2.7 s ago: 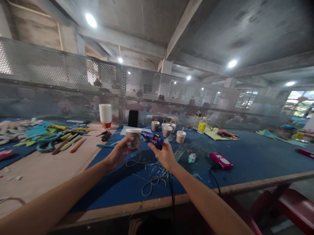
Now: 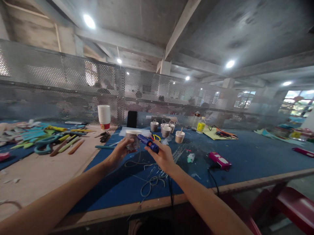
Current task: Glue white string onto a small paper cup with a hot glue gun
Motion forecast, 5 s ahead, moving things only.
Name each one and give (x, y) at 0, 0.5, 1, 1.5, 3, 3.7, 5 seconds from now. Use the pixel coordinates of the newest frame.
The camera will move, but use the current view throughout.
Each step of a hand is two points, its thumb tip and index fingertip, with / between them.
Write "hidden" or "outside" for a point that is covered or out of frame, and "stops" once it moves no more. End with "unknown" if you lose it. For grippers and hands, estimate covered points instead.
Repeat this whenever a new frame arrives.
blue hot glue gun: (148, 142) (148, 142) (149, 142) (149, 141) (155, 136) stops
right hand: (146, 149)/(149, 148) (146, 148)/(150, 149) (146, 148)/(150, 148) (147, 147)/(150, 148) (150, 140)/(152, 149) (150, 142)/(151, 148) (149, 141)/(149, 139)

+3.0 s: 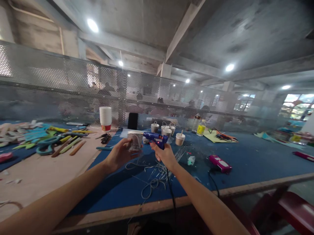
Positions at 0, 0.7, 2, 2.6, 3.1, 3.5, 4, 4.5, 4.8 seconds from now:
left hand: (133, 141)/(140, 140) (135, 142)/(141, 142) (134, 143)/(140, 144) stops
right hand: (152, 142)/(153, 151) (151, 144)/(152, 150) (150, 143)/(150, 141) stops

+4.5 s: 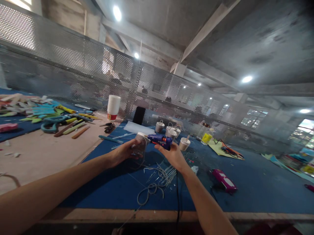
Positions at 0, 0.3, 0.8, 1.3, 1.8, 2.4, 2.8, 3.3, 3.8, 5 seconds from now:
blue hot glue gun: (160, 140) (160, 139) (159, 141) (161, 141) (161, 141) (161, 140) (165, 140) (167, 156) hidden (164, 160)
small brown paper cup with white rim: (140, 145) (140, 145) (139, 145) (139, 143) (138, 142) (139, 142) (136, 139) (139, 141) (142, 142) (144, 145)
left hand: (139, 141)/(146, 144) (139, 142)/(146, 144) (139, 141)/(145, 144) (138, 140)/(143, 143) (138, 139)/(143, 140) (137, 138)/(144, 140) (135, 136)/(142, 137) (138, 140)/(143, 139) (143, 143)/(148, 139) (143, 143)/(151, 141)
right hand: (156, 146)/(156, 142) (156, 146)/(157, 142) (156, 148)/(157, 143) (157, 147)/(158, 143) (158, 147)/(159, 143) (158, 146)/(158, 142) (161, 145)/(162, 144) (170, 163)/(170, 155) (147, 148)/(149, 147) (161, 140)/(161, 142)

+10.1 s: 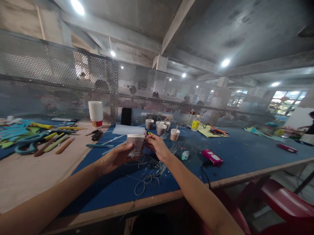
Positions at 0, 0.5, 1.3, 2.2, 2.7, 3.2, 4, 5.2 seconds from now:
small brown paper cup with white rim: (135, 146) (136, 142) (133, 146) (133, 145) (133, 145) (134, 145) (127, 143) (115, 154)
white string: (147, 179) (146, 180) (146, 180) (147, 180) (147, 180) (147, 180) (147, 182) (150, 187)
left hand: (133, 144)/(141, 141) (134, 142)/(138, 140) (136, 145)/(141, 144) (137, 144)/(142, 143) (137, 143)/(141, 143) (137, 145)/(142, 143) (133, 143)/(135, 140) (102, 160)/(104, 149)
right hand: (144, 138)/(146, 140) (145, 138)/(146, 138) (144, 139)/(144, 141) (145, 139)/(146, 141) (145, 139)/(146, 141) (145, 139)/(147, 141) (147, 137)/(147, 136) (158, 154)/(163, 153)

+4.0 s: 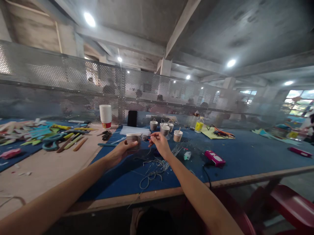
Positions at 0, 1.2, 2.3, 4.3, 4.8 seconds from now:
small brown paper cup with white rim: (133, 142) (123, 151) stops
white string: (151, 176) (154, 181) stops
left hand: (139, 142)/(140, 140) (112, 157)/(113, 147) (108, 152)/(109, 144) (120, 128)/(119, 124) unknown
right hand: (151, 137)/(152, 136) (161, 154)/(166, 153) (168, 166)/(170, 161) (165, 168)/(165, 161) (166, 167)/(165, 161)

